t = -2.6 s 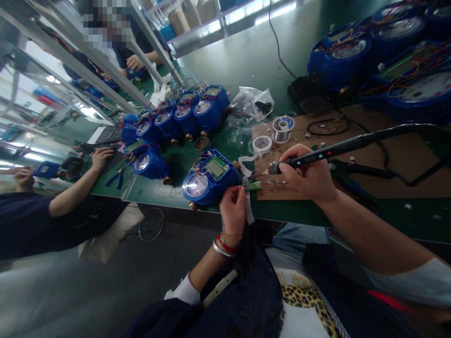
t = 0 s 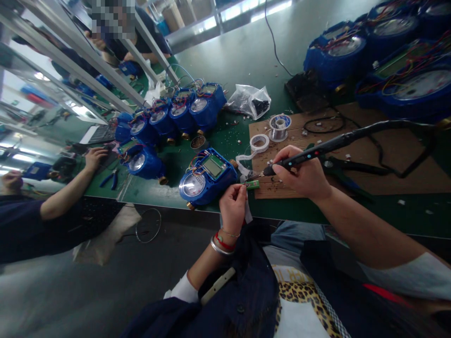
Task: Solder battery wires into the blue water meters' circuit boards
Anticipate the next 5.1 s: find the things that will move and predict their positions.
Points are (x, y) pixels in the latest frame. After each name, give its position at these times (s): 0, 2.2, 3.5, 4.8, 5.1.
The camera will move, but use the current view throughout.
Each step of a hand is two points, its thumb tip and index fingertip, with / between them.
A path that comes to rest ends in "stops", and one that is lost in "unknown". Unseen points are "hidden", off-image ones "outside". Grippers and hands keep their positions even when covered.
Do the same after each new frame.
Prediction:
green battery with red wire: hidden hidden (187, 150) (195, 211) (218, 221)
LCD module in blue tray: (213, 166) (213, 166) (177, 149) (191, 158) (191, 158)
left hand: (245, 187)/(247, 190) (270, 305)/(275, 272) (156, 167)/(156, 155) (190, 192)/(183, 174) (217, 215)/(230, 207)
right hand: (274, 166)/(277, 167) (238, 262)/(239, 256) (194, 124)/(192, 139) (217, 233)/(204, 236) (227, 270)/(210, 265)

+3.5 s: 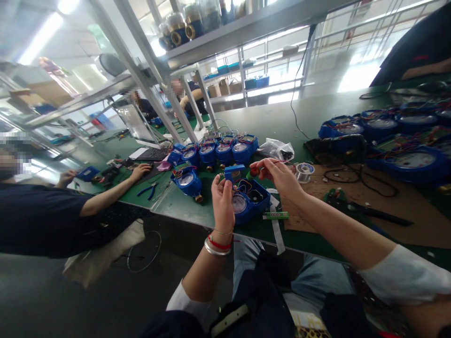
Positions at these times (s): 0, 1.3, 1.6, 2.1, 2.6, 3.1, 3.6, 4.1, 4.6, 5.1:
green battery with red wire: (252, 174) (267, 211) (272, 229) (267, 229) (267, 232) (301, 231) (308, 241) (291, 227) (294, 237) (299, 241)
white tape roll: (287, 180) (287, 180) (287, 180) (287, 181) (319, 213) (335, 233) (312, 226) (323, 225) (326, 241) (317, 229)
LCD module in blue tray: (235, 173) (241, 181) stops
left hand: (227, 182)/(220, 175) (252, 202)/(246, 189) (271, 224)/(277, 222) (268, 226)/(276, 219) (283, 237)/(274, 234) (312, 237)/(314, 229) (317, 249)/(318, 244) (307, 231)/(304, 228) (292, 239)/(299, 237) (291, 238)/(298, 237)
right hand: (265, 159)/(256, 168) (285, 229)/(274, 231) (285, 269)/(270, 262) (296, 188)/(289, 185) (316, 217)/(322, 223) (332, 246)/(337, 245) (318, 222)/(312, 231) (334, 225)/(327, 227) (324, 241)/(322, 242) (317, 238)/(313, 234)

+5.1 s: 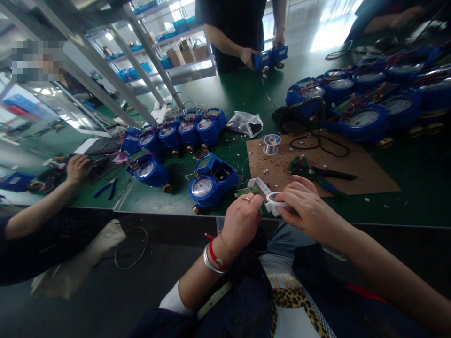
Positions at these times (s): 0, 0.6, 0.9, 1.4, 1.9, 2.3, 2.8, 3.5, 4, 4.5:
green battery with red wire: (263, 213) (268, 218) (267, 222) (244, 197) (238, 190) (229, 189) (224, 161) (208, 161) (210, 154) hidden
white tape roll: (277, 200) (278, 202) (272, 204) (282, 167) stops
LCD module in blue tray: (206, 163) (206, 163) (206, 163) (206, 163) (206, 163) (206, 163) (203, 164) (175, 161) (184, 158) (183, 158)
left hand: (257, 212)/(263, 210) (282, 222)/(269, 216) (280, 229)/(271, 227) (232, 183)/(256, 190) (233, 185)/(244, 180) (223, 187)/(237, 186) (210, 167)/(191, 157) (179, 173)/(159, 167) (193, 174)/(157, 165) (190, 174)/(157, 166)
right hand: (277, 208)/(275, 205) (278, 212)/(275, 208) (272, 211)/(273, 210) (285, 176)/(277, 170) (257, 204)/(249, 182) (245, 203)/(233, 193) (235, 163)/(232, 151) (214, 158)/(211, 151) (217, 151)/(215, 142) (206, 167)/(202, 164)

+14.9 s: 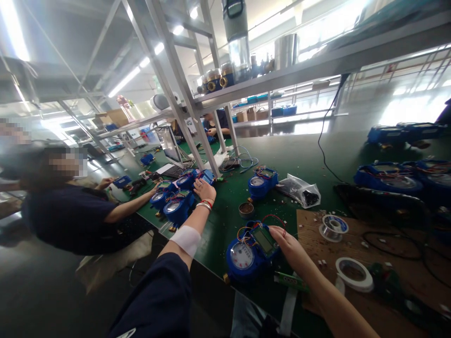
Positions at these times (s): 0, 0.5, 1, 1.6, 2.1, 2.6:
blue water meter: (262, 182) (264, 179) (236, 180) (216, 182) (215, 187) (215, 187)
left hand: (216, 184)/(207, 176) (269, 191)/(257, 176) (240, 188)/(229, 176) (219, 191)/(207, 181) (238, 215)/(238, 202) (238, 192)/(237, 186)
right hand: (271, 229)/(262, 233) (270, 229)/(262, 231) (270, 230)/(263, 232) (271, 230)/(264, 235) (273, 229)/(273, 242) (273, 228)/(266, 234)

